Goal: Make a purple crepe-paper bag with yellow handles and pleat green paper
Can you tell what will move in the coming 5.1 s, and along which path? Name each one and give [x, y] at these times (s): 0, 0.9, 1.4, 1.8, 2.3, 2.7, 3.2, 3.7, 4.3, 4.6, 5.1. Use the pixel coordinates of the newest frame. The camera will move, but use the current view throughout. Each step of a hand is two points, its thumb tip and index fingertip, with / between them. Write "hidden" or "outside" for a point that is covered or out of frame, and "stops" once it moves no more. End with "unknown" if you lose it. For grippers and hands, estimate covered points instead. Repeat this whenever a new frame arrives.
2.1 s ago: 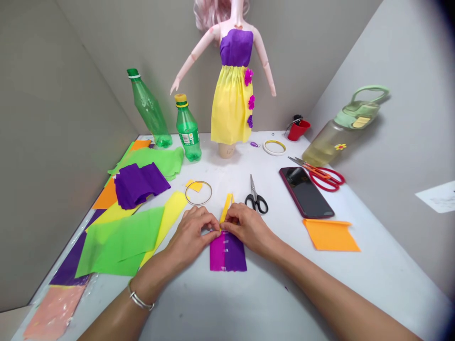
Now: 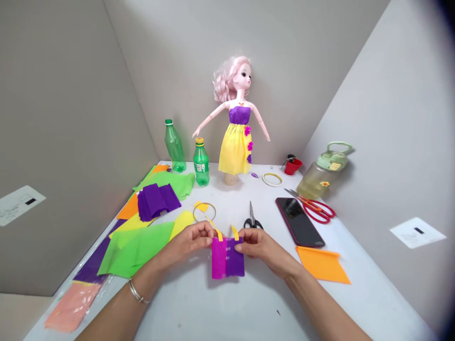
purple and magenta paper bag with yellow handles: [228, 257] [226, 246] [211, 236] [200, 225] [200, 229] [210, 239] [246, 275] [247, 280] [246, 284] stops
black-handled scissors: [252, 219] [252, 219] [252, 219] [247, 219] [243, 259] [239, 247] stops
left hand: [216, 238]/[213, 239] [218, 235]/[216, 236] [206, 221]/[205, 218] [196, 214]/[194, 210] [203, 216]/[200, 216] [213, 226]/[211, 228] [230, 242]/[237, 241] [219, 251]/[235, 255] [235, 260]/[241, 262] [241, 269]/[248, 261] [242, 269]/[246, 265]
right hand: [235, 247]/[239, 247] [236, 239]/[239, 240] [238, 230]/[237, 237] [247, 235]/[245, 230] [235, 244]/[242, 254] [243, 227]/[245, 236] [257, 227]/[259, 239] [262, 227]/[267, 243] [262, 239]/[269, 254] [260, 257]/[263, 263] [258, 269]/[262, 264]

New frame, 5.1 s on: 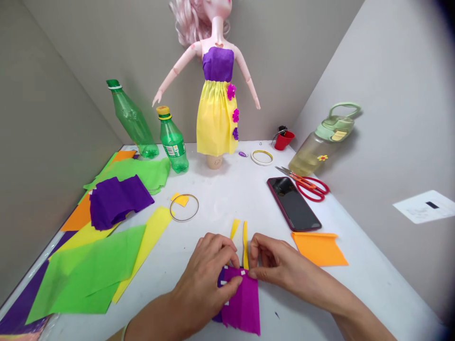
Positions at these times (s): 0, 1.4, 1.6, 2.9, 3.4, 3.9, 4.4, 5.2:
left hand: [232, 275]/[236, 271] [229, 271]/[236, 271] [230, 270]/[236, 272] [232, 271]/[239, 276] [226, 270]/[233, 274] [197, 234]/[209, 240] [226, 252]/[233, 258] [232, 231]/[232, 228]
right hand: [251, 272]/[256, 266] [248, 273]/[247, 267] [248, 273]/[246, 266] [248, 273]/[243, 265] [249, 273]/[242, 264] [246, 271]/[238, 256] [243, 260]/[244, 259] [241, 267]/[243, 267]

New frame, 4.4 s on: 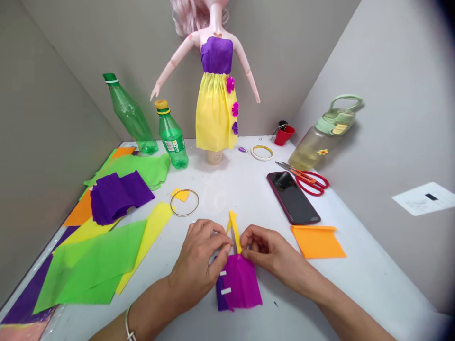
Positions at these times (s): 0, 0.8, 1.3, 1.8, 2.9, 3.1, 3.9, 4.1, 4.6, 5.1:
left hand: [226, 245]/[233, 250] [232, 225]/[232, 222] [232, 219]/[232, 218] [233, 243]/[240, 248] [233, 249]/[238, 254] [233, 250]/[237, 254] [233, 250]/[237, 254] [233, 251]/[236, 254] [216, 234]/[226, 231] [214, 229]/[219, 225]
right hand: [243, 252]/[244, 251] [241, 259]/[243, 259] [242, 260]/[244, 255] [244, 261]/[241, 250] [240, 261]/[234, 235] [238, 259]/[233, 235] [237, 259]/[233, 236] [237, 259]/[233, 237] [239, 259]/[233, 237] [240, 259]/[234, 241]

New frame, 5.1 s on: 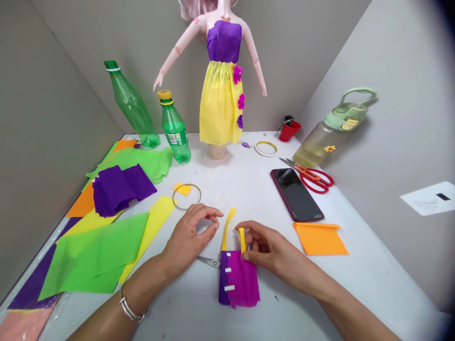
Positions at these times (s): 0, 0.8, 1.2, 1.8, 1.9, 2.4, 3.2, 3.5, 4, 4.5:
purple and magenta paper bag with yellow handles: [239, 278] [240, 279] [242, 273] [236, 265] [236, 266] [233, 265] stops
left hand: [216, 224]/[222, 219] [229, 252]/[235, 256] [231, 250]/[236, 250] [229, 243]/[233, 247] [229, 244]/[233, 247] [220, 236]/[223, 227] [226, 240]/[231, 229] [226, 241]/[231, 229] stops
right hand: [242, 254]/[236, 235] [244, 242]/[234, 238] [246, 240]/[238, 235] [246, 242]/[243, 244] [245, 244]/[247, 252] [248, 249]/[255, 258] [242, 241]/[243, 249] [236, 241]/[236, 250] stops

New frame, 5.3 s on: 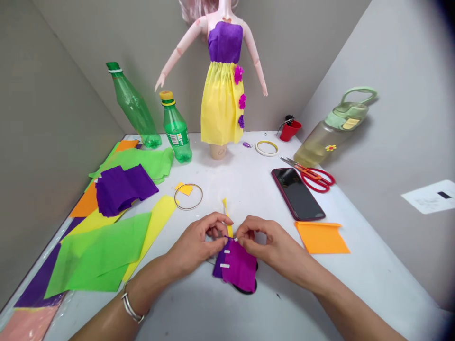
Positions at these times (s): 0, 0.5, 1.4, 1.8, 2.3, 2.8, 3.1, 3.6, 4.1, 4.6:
left hand: [230, 241]/[233, 228] [227, 240]/[230, 222] [227, 243]/[230, 223] [222, 217]/[222, 214] [222, 217]/[221, 219] [220, 217]/[215, 217] [215, 217]/[215, 222] [213, 217]/[213, 222] [214, 217]/[214, 222] [215, 221]/[215, 227]
right hand: [245, 241]/[241, 247] [256, 216]/[249, 206] [231, 208]/[243, 208] [224, 222]/[232, 222] [227, 214]/[226, 217] [224, 218]/[225, 223] [225, 219]/[223, 224] [227, 219]/[226, 224] stops

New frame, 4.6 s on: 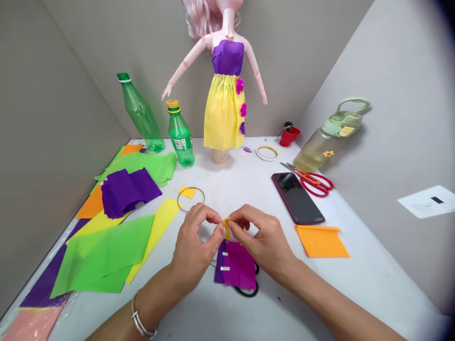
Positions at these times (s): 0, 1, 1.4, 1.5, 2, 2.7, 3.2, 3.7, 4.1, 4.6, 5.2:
left hand: [218, 223]/[218, 229] [222, 224]/[223, 228] [222, 223]/[225, 225] [221, 222]/[225, 224] [233, 226]/[231, 218] [233, 224]/[232, 223] [231, 224]/[229, 227] stops
right hand: [231, 222]/[230, 228] [231, 222]/[225, 227] [231, 222]/[226, 226] [232, 219]/[228, 225] [235, 214]/[232, 221] [234, 217]/[232, 224] [232, 220]/[233, 226] [232, 218]/[235, 227] [227, 228]/[232, 222] [230, 222]/[232, 221] [240, 213]/[240, 214]

